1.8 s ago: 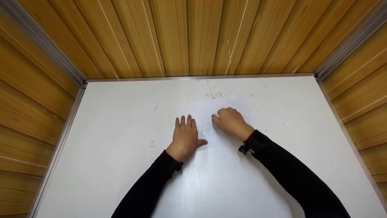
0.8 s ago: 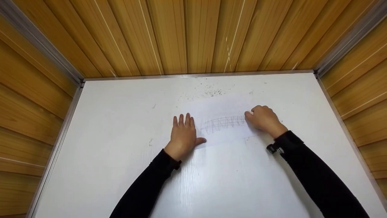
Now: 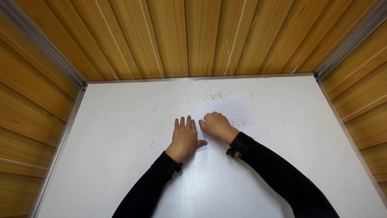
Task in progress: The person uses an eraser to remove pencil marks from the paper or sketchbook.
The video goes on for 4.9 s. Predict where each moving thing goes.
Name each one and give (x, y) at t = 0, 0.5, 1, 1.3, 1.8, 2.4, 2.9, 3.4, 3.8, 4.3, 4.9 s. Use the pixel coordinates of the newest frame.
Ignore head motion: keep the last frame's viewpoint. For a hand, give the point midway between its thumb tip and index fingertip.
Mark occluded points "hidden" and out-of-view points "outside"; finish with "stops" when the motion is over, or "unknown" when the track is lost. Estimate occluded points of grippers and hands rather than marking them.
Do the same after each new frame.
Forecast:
small white eraser: (203, 119) (243, 114) (249, 113) (226, 117) (206, 120) (256, 114) (221, 118) (216, 119) (258, 115) (236, 116) (208, 121)
right hand: (208, 124) (245, 121) (250, 119) (229, 124) (212, 127) (258, 119) (225, 124) (221, 124) (261, 121) (239, 122) (213, 127)

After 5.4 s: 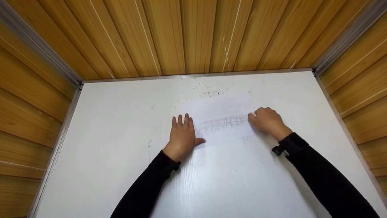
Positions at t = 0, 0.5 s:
small white eraser: (253, 113) (236, 113)
right hand: (255, 119) (239, 121)

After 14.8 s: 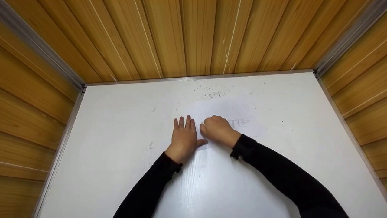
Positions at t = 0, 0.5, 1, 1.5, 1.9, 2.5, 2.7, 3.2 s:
small white eraser: (203, 122) (251, 116) (238, 116) (206, 122) (245, 116) (240, 115) (219, 118) (213, 120)
right hand: (209, 130) (254, 122) (241, 124) (211, 128) (246, 122) (243, 123) (222, 125) (219, 126)

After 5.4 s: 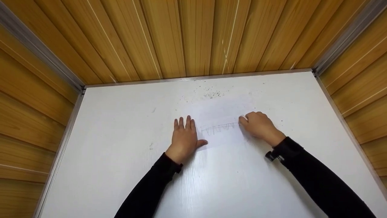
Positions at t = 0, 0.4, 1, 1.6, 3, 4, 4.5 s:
small white eraser: (243, 116) (208, 124) (217, 124) (252, 116) (253, 119) (202, 125) (227, 122)
right hand: (247, 124) (213, 132) (223, 130) (256, 124) (255, 125) (208, 134) (233, 128)

